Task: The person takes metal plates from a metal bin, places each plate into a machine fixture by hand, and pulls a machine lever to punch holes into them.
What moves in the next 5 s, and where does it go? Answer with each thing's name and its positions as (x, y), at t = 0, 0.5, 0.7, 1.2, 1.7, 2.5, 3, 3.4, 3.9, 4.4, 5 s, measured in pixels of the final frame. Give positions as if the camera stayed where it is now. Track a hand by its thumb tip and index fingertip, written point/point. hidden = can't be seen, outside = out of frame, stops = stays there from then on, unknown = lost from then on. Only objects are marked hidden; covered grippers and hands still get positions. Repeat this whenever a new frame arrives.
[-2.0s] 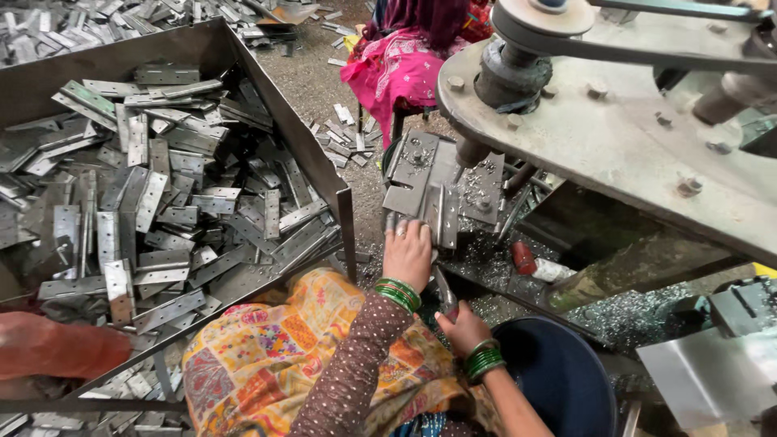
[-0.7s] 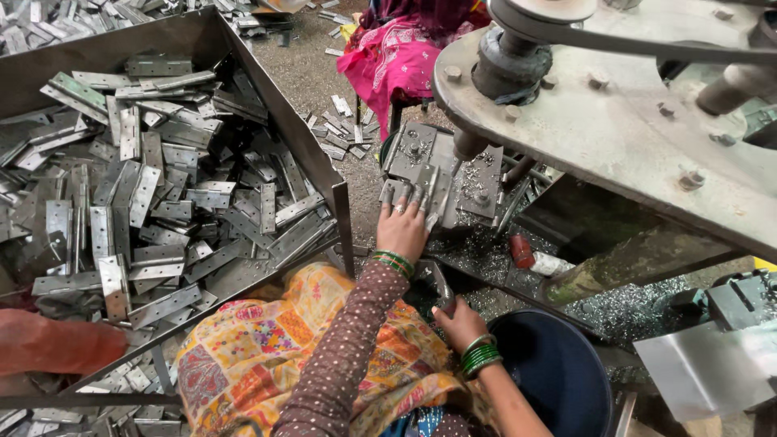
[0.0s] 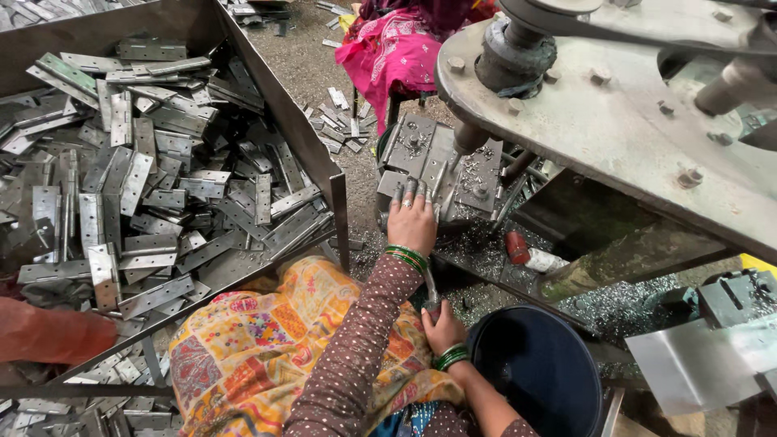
bent metal machine lever: (432, 295) (440, 287) (432, 297) (441, 292) (441, 281) (443, 288) (443, 285) (431, 296) (446, 279) (453, 275) (440, 280)
steel hinge plate: (437, 185) (439, 177) (438, 179) (446, 170) (441, 163) (443, 154) (445, 154) (443, 148) (448, 142) stops
steel hinge plate: (263, 199) (263, 199) (263, 199) (263, 199) (263, 199) (263, 199) (263, 199) (263, 199) (263, 199) (262, 180) (265, 183)
left hand: (431, 215)/(424, 201) (437, 201)/(429, 192) (435, 204)/(427, 192) (444, 200)/(436, 193) (435, 198)/(430, 196) (436, 189)/(432, 186) (436, 191)/(431, 185) (438, 186)/(429, 191) (315, 217)/(301, 210) (266, 193)/(259, 185) (266, 205)/(250, 200)
right hand: (423, 309)/(440, 304) (432, 304)/(449, 305) (425, 310)/(441, 308) (430, 311)/(448, 311) (432, 301)/(450, 303) (434, 305)/(451, 306) (435, 303)/(455, 300) (424, 310)/(442, 304) (439, 304)/(461, 300) (445, 295)/(474, 282) (431, 300)/(453, 298)

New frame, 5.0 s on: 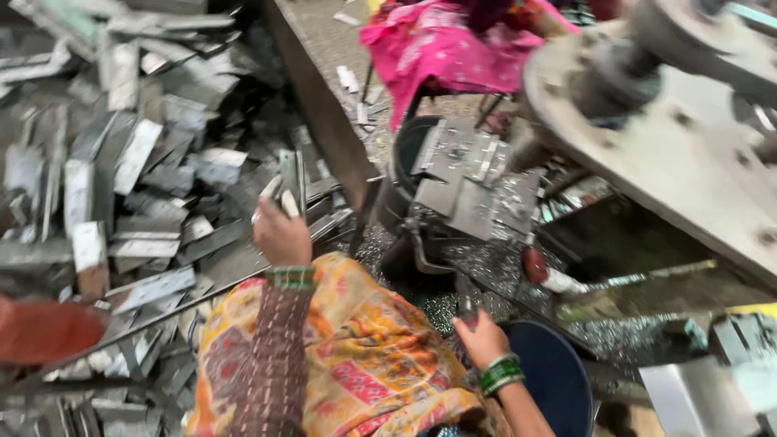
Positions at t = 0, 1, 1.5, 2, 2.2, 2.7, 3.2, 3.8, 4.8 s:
bent metal machine lever: (465, 297) (464, 307) (471, 307) (457, 309) (472, 304) (461, 307) (454, 312) (452, 315) (478, 303)
steel hinge plate: (291, 180) (488, 207) (491, 206) (490, 205) (492, 191) (495, 187) (494, 174) (497, 166) (530, 209)
left hand: (291, 205)/(273, 197) (479, 222)/(472, 209) (481, 215)/(475, 212) (478, 235)/(471, 223) (480, 218)/(479, 199) (477, 230)/(473, 223) (482, 218)/(476, 213) (483, 200)/(474, 205) (526, 215)/(518, 210)
right hand: (455, 319)/(476, 316) (453, 324)/(469, 323) (461, 326)/(476, 328) (451, 325)/(470, 318) (464, 325)/(477, 326) (455, 323)/(473, 315) (444, 325)/(461, 320) (445, 326)/(459, 324) (468, 320)/(481, 323)

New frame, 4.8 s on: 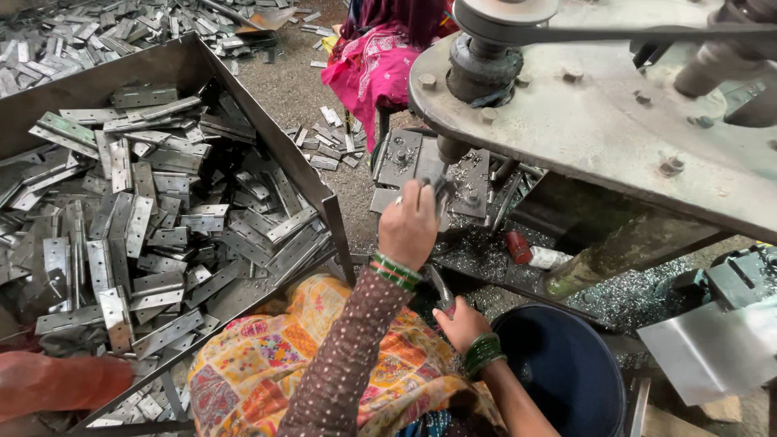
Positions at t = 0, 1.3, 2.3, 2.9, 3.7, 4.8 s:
steel hinge plate: (433, 194) (428, 200) (428, 185) (432, 171) (431, 150) (431, 150)
left hand: (437, 201)/(428, 198) (426, 229)/(417, 218) (420, 224)/(418, 216) (423, 216)/(423, 212) (376, 235)/(373, 223) (286, 226)/(286, 225)
right hand: (435, 311)/(452, 313) (428, 320)/(446, 316) (434, 317)/(452, 310) (432, 319)/(453, 307) (436, 323)/(453, 321) (443, 301)/(470, 291)

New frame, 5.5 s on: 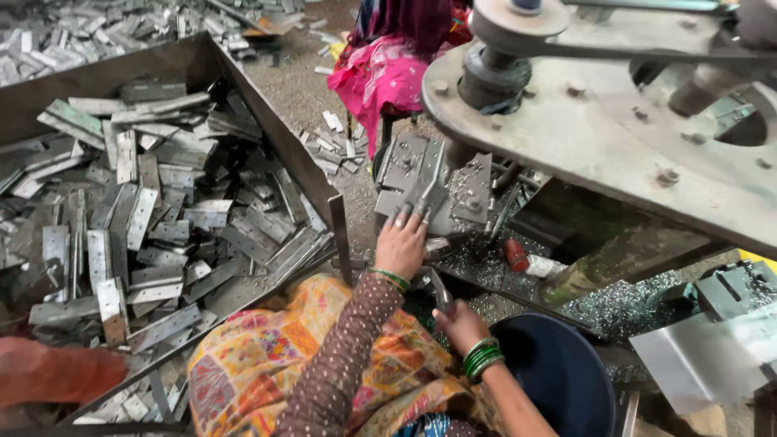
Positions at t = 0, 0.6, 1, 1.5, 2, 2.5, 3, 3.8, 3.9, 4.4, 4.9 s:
bent metal machine lever: (441, 294) (443, 297) (437, 302) (431, 311) (443, 299) (439, 307) (436, 308) (438, 306) (437, 299) (442, 293) (441, 293)
steel hinge plate: (420, 198) (430, 202) (428, 197) (428, 202) (435, 193) (433, 192) (436, 174) (436, 168) (429, 182) (441, 223) (427, 194)
left hand: (420, 236)/(421, 211) (426, 231)/(420, 220) (425, 230)/(419, 220) (425, 233)/(418, 223) (430, 222)/(425, 212) (426, 228)/(421, 217) (429, 216)/(426, 212) (428, 199)/(425, 204) (426, 211)/(423, 212) (427, 236)/(426, 226) (428, 217)/(424, 204)
right hand: (436, 309)/(455, 310) (433, 314)/(451, 315) (429, 315)/(445, 313) (422, 322)/(440, 318) (435, 318)/(452, 319) (430, 325)/(448, 318) (428, 322)/(444, 319) (430, 324)/(450, 316) (432, 318)/(449, 318) (434, 309)/(451, 312) (433, 310)/(449, 315)

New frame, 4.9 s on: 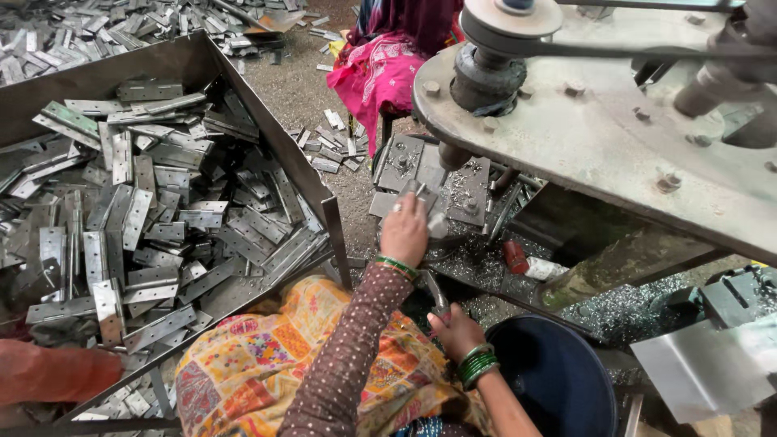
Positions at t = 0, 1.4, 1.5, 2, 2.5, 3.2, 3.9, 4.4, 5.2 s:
bent metal machine lever: (438, 297) (434, 317) (433, 313) (433, 311) (443, 303) (445, 298) (443, 289) (440, 304) (439, 298)
steel hinge plate: (425, 197) (430, 196) (429, 193) (433, 174) (437, 172) (435, 160) stops
steel hinge plate: (289, 250) (289, 250) (289, 250) (289, 250) (289, 250) (289, 250) (288, 238) (312, 228) (428, 209)
left hand: (424, 221)/(421, 208) (423, 225)/(421, 215) (420, 232)/(419, 226) (429, 214)/(427, 213) (428, 212)/(432, 205) (315, 240)/(306, 231) (284, 256)/(283, 256) (295, 257)/(284, 245) (423, 240)/(419, 230)
right hand: (430, 315)/(446, 320) (426, 331)/(445, 321) (423, 328)/(440, 324) (424, 329)/(441, 327) (436, 325)/(453, 323) (437, 324)/(457, 322) (436, 311)/(455, 309) (431, 324)/(447, 321) (430, 319)/(449, 318)

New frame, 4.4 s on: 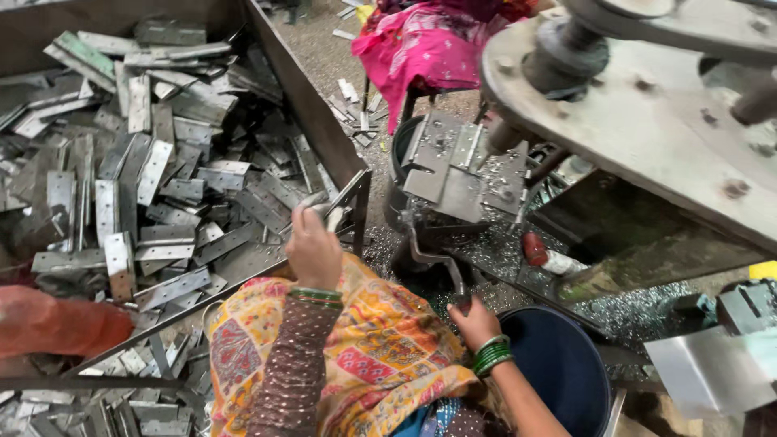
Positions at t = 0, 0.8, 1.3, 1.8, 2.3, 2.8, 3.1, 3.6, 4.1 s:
steel hinge plate: (344, 198) (460, 190) (458, 183) (465, 192) (466, 179) (466, 176) (472, 155) stops
left hand: (325, 226)/(315, 213) (456, 221)/(451, 210) (464, 217)/(454, 207) (457, 217)/(454, 209) (459, 207)/(455, 197) (455, 208)/(457, 197) (465, 194)/(463, 191) (462, 188)/(459, 187) (464, 183)/(459, 186)

